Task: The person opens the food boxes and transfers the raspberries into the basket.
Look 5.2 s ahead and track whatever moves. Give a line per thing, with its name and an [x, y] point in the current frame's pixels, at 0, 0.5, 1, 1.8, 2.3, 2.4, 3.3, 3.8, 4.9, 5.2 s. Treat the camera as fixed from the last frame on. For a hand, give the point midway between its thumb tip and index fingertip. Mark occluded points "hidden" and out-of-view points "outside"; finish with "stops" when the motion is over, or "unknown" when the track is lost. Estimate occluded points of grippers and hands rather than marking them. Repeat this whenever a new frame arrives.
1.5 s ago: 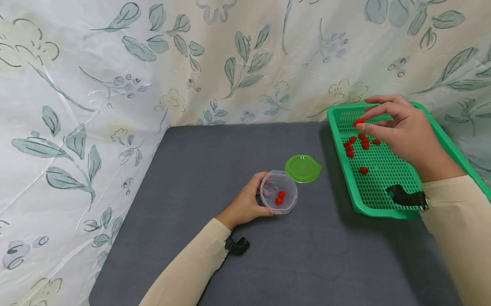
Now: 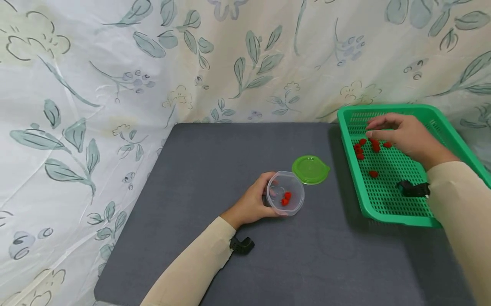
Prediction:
red raspberry: [288, 196] [288, 196] [288, 196] [288, 196] [288, 196] [288, 196] [288, 196] [287, 200] [292, 188] [294, 183]
right hand: [368, 131] [375, 124] [349, 144] [311, 189] [297, 194] [294, 195] [291, 200] [290, 203] [294, 191] [295, 187]

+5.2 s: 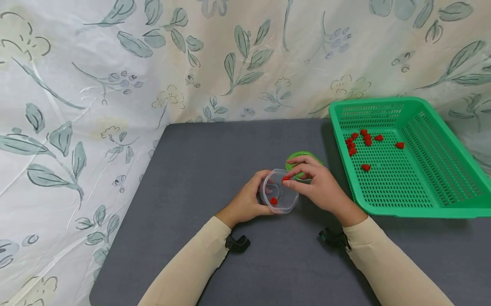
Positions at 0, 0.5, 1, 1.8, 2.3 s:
red raspberry: [286, 178] [291, 175] [304, 164] [344, 139] [358, 117]
right hand: [287, 183] [294, 178] [309, 168] [350, 143] [363, 119]

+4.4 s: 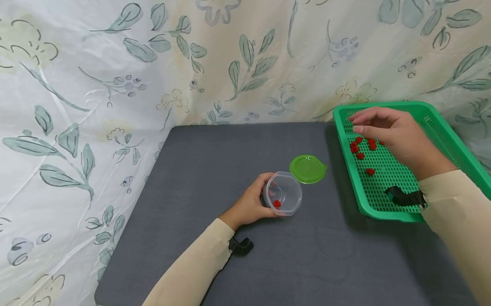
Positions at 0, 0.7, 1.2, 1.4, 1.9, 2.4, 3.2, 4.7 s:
clear plastic food box: [283, 194] [277, 205] stops
red raspberry: [277, 204] [277, 204] [277, 204] [277, 204] [277, 204] [278, 204] [278, 202] [301, 182]
left hand: [283, 195] [276, 207] [275, 205] stops
right hand: [357, 127] [322, 178] [291, 202] [285, 203] [279, 206] [275, 209] [276, 207] [298, 190]

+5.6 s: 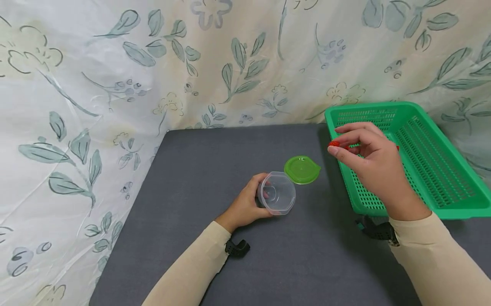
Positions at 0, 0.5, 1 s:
red raspberry: [335, 144] [355, 120] [361, 111]
right hand: [337, 148] [358, 121] [363, 110]

